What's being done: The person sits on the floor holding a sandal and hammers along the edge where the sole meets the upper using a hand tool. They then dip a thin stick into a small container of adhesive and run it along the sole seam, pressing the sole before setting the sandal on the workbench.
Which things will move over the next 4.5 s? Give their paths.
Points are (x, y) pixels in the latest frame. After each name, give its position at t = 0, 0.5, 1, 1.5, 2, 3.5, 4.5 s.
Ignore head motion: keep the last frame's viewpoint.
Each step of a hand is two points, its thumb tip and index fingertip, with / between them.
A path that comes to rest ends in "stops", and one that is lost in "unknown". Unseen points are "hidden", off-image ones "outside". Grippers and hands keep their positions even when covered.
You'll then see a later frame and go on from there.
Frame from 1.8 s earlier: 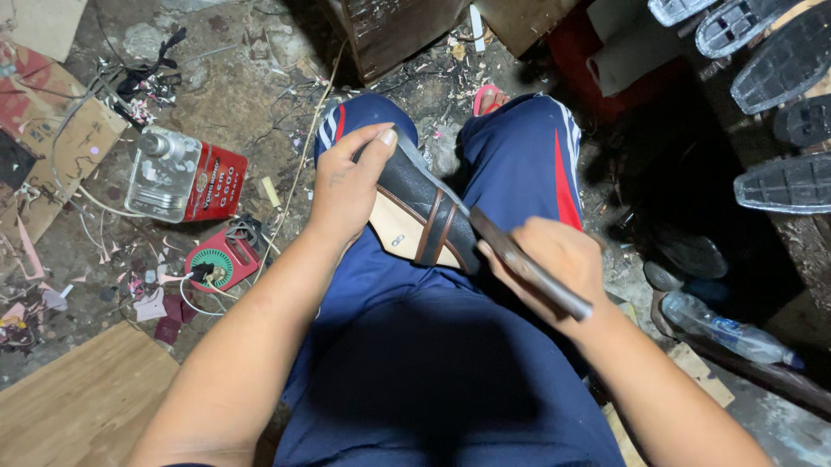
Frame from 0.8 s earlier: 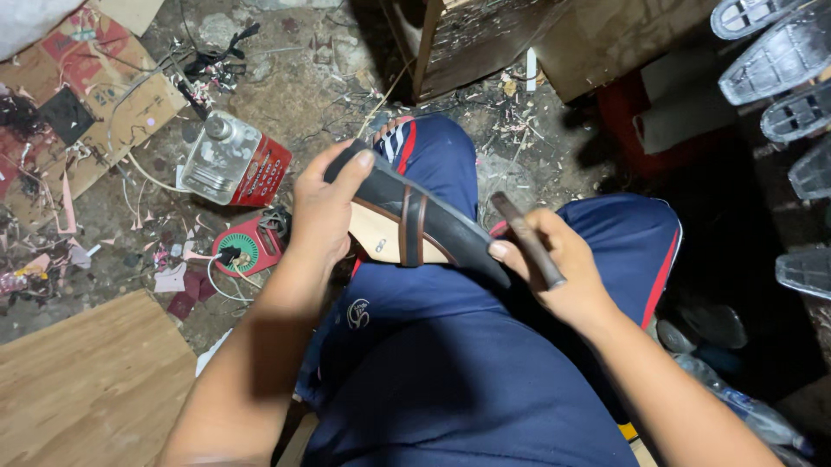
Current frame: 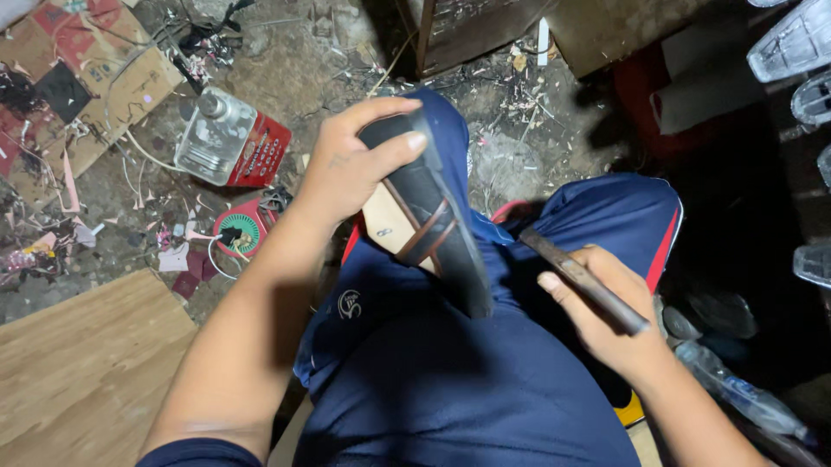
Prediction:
black sandal with brown strap: (426, 218) (436, 208) (439, 206) (443, 206) (442, 207) (439, 204) (447, 209)
wooden-handled cobbler's hammer: (584, 283) (547, 253) (520, 216) (515, 204) (518, 198) (556, 216) (564, 248)
left hand: (412, 148)/(412, 116) (437, 133)/(436, 106) (444, 125)/(440, 102) (438, 106)/(447, 100) (439, 107)/(449, 100) (436, 107)/(442, 98) (455, 106)/(459, 104)
right hand: (544, 284)/(565, 282) (504, 246)/(524, 249) (477, 206)/(499, 209) (473, 189)/(498, 196) (473, 179)/(504, 191) (518, 212)/(531, 220) (508, 241)/(549, 251)

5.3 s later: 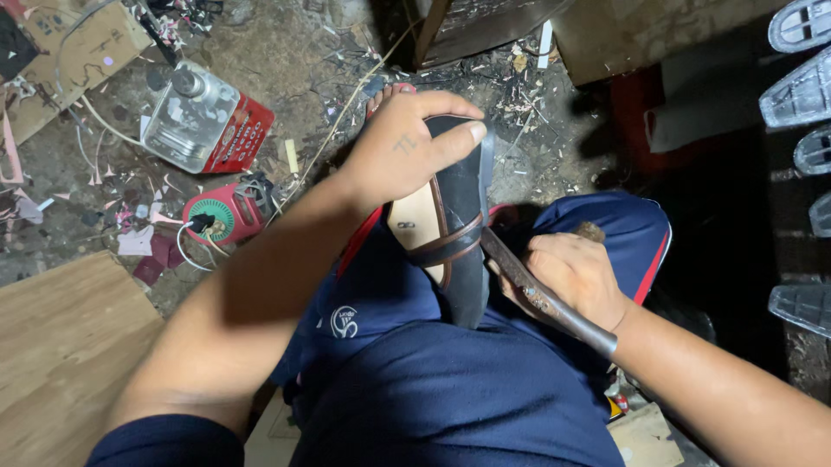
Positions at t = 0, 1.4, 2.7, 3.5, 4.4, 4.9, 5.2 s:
black sandal with brown strap: (448, 226) (442, 219) (454, 240) (594, 276) (617, 314) (604, 313) (606, 319)
wooden-handled cobbler's hammer: (548, 296) (561, 242) (587, 343) (546, 351) stops
left hand: (475, 135)/(472, 119) (471, 128)/(473, 124) (454, 137)/(451, 139) (502, 247)/(502, 194) (567, 350)/(587, 264) (558, 342)/(582, 264) (560, 348)/(583, 275)
right hand: (504, 271)/(537, 274) (499, 244)/(526, 259) (571, 367)/(595, 348) (629, 372)/(611, 293) (636, 411)/(632, 281) (604, 424)/(689, 372) (571, 414)/(606, 382)

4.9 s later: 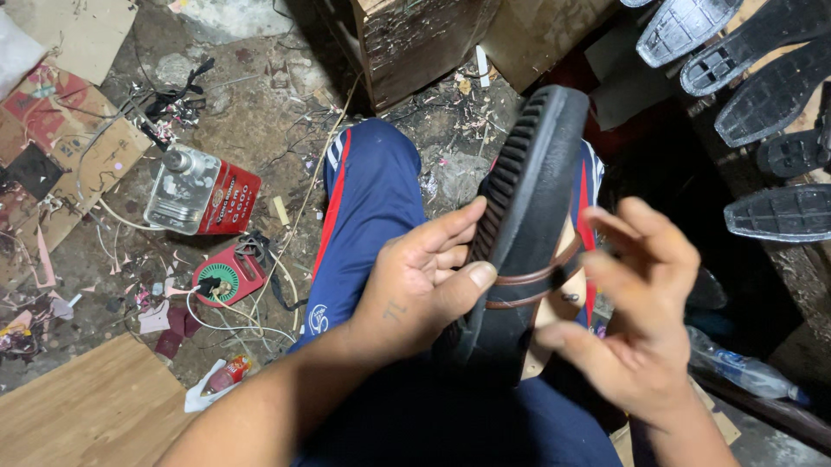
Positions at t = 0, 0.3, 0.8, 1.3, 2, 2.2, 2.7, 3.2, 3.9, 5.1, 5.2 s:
black sandal with brown strap: (522, 240) (525, 251) (588, 236) (591, 285) (572, 277) (501, 234) stops
thin wooden stick: hidden hidden hidden outside outside outside outside (603, 247) (549, 245) (512, 181) (544, 198)
left hand: (484, 273)/(489, 201) (488, 278)/(495, 211) (491, 266)/(494, 196) (427, 250)/(443, 226) (423, 232)/(441, 215) (437, 206)/(449, 181) (492, 194)/(500, 175) (567, 260)/(563, 290) (528, 267)/(539, 268) (519, 215)/(524, 227) (541, 233)/(546, 245)
right hand: (535, 331)/(580, 255) (512, 337)/(526, 292) (502, 325)/(531, 283) (701, 269)/(698, 297) outside outside outside (590, 256)/(577, 233) (567, 336)/(591, 204) (579, 255)/(680, 227) (579, 270)/(676, 244)

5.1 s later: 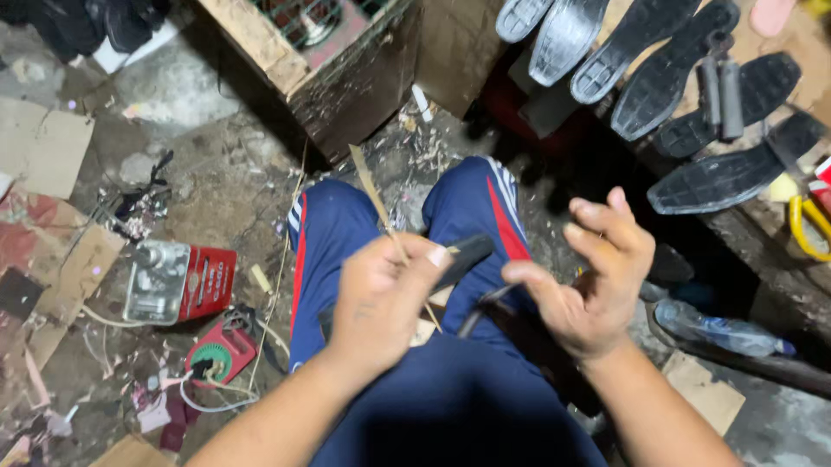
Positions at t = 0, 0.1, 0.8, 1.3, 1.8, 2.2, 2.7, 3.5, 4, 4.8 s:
thin wooden stick: (393, 236) (430, 242) (454, 262) (426, 251) (429, 259) (435, 263) (449, 269) (446, 270) (453, 276) (457, 281)
left hand: (438, 250)/(449, 258) (467, 260)/(478, 269) (478, 282)/(505, 285) (464, 275)/(477, 273) (460, 270)/(479, 287) (475, 282)/(476, 293) (471, 275)/(502, 291) (482, 288)/(498, 281) (495, 323)/(507, 293) (505, 339)/(504, 318)
right hand: (505, 273)/(575, 231) (508, 286)/(577, 246) (497, 288)/(537, 240) (517, 266)/(516, 255) (509, 278)/(490, 270) (501, 284)/(490, 275) (601, 235)/(594, 230) (571, 244)/(586, 217) (503, 309)/(581, 228) (504, 315)/(554, 222)

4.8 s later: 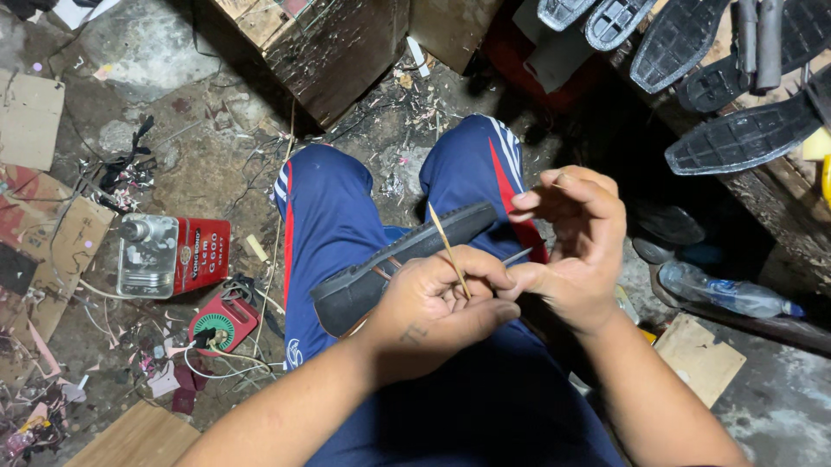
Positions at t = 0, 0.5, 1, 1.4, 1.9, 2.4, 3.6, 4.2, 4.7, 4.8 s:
thin wooden stick: (453, 259) (451, 260) (434, 255) (441, 245) (449, 251) (452, 240) (525, 254) outside hidden hidden
left hand: (507, 315)/(506, 293) (500, 302)/(489, 289) (500, 299)/(487, 256) (459, 244)/(481, 236) (466, 252)/(494, 242) (424, 217)/(423, 190) (403, 207)/(415, 225) (381, 203)/(389, 208) (383, 218)/(377, 210) (382, 217)/(377, 210)
right hand: (507, 290)/(564, 187) (495, 281)/(560, 174) (491, 280)/(569, 163) (591, 167)/(601, 171) (570, 203)/(576, 180) (504, 294)/(503, 294) (539, 278)/(527, 274) outside outside outside

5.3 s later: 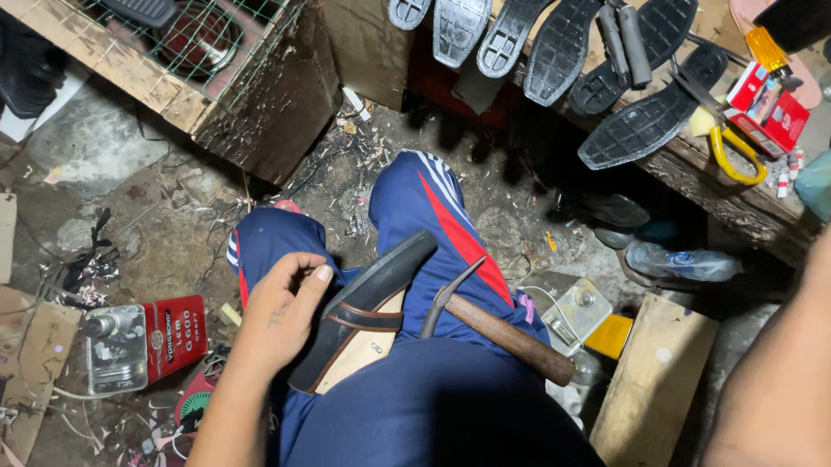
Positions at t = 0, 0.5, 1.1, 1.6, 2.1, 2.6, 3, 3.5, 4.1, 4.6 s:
black sandal with brown strap: (364, 315) (364, 315) (364, 315) (364, 315) (364, 315) (374, 297) (383, 260) (376, 261) stops
thin wooden stick: hidden hidden hidden hidden (691, 113) (782, 110) (727, 42) (690, 45) (694, 40) (682, 54)
small blue-green plastic adhesive container: (817, 184) (797, 123) (626, 59) (594, 83) (650, 55) stops
left hand: (325, 271)/(326, 267) (335, 274)/(331, 267) (337, 275)/(331, 270) (340, 271)/(330, 263) (342, 274)/(338, 268) (377, 302)/(360, 268) (364, 279)/(362, 256) (351, 286)/(351, 263) (351, 281)/(352, 259) (353, 280)/(355, 256)
right hand: (763, 216)/(813, 182) (740, 155)/outside (585, 117)/(688, 61) (570, 142)/(667, 94) (623, 97)/(711, 65) (800, 74)/(796, 72) (673, 57)/(669, 48) (643, 65)/(641, 58) (647, 60)/(644, 52) (637, 74)/(633, 65)

